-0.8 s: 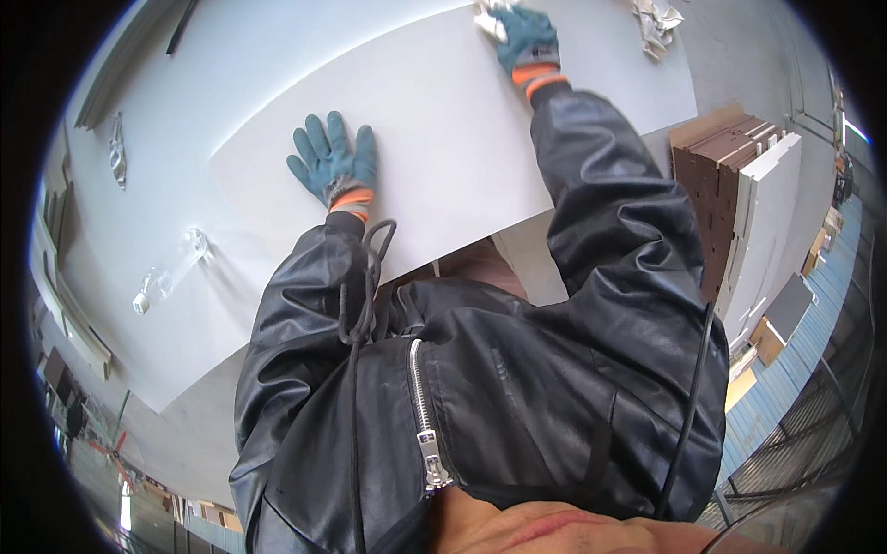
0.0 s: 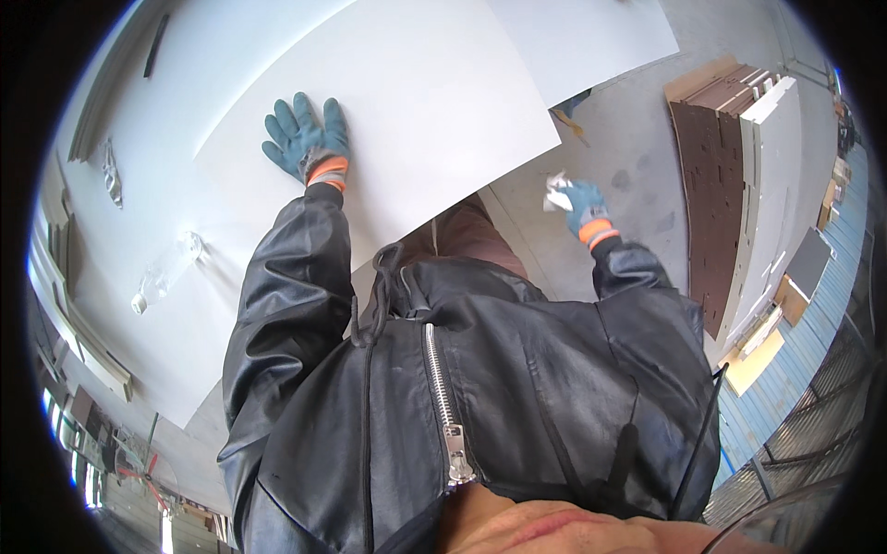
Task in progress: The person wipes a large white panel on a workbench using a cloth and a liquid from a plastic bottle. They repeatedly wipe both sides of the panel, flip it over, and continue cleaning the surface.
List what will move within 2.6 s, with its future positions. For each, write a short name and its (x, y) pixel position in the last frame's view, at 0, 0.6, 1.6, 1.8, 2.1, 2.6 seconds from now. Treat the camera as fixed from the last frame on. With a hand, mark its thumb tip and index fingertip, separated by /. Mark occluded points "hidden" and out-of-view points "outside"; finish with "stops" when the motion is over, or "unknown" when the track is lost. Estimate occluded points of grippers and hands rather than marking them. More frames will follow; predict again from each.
white wiping cloth: (557, 193) (291, 166) outside (555, 37) (559, 94) (559, 170)
left hand: (339, 106)/(301, 95) (265, 233)/(249, 233) (283, 247)/(266, 247) (284, 250)/(267, 250) (275, 246)/(259, 247) (277, 236)/(260, 242)
right hand: (570, 198)/(561, 190) (325, 181)/(303, 172) (548, 3)/outside outside outside (579, 190)/(567, 185)

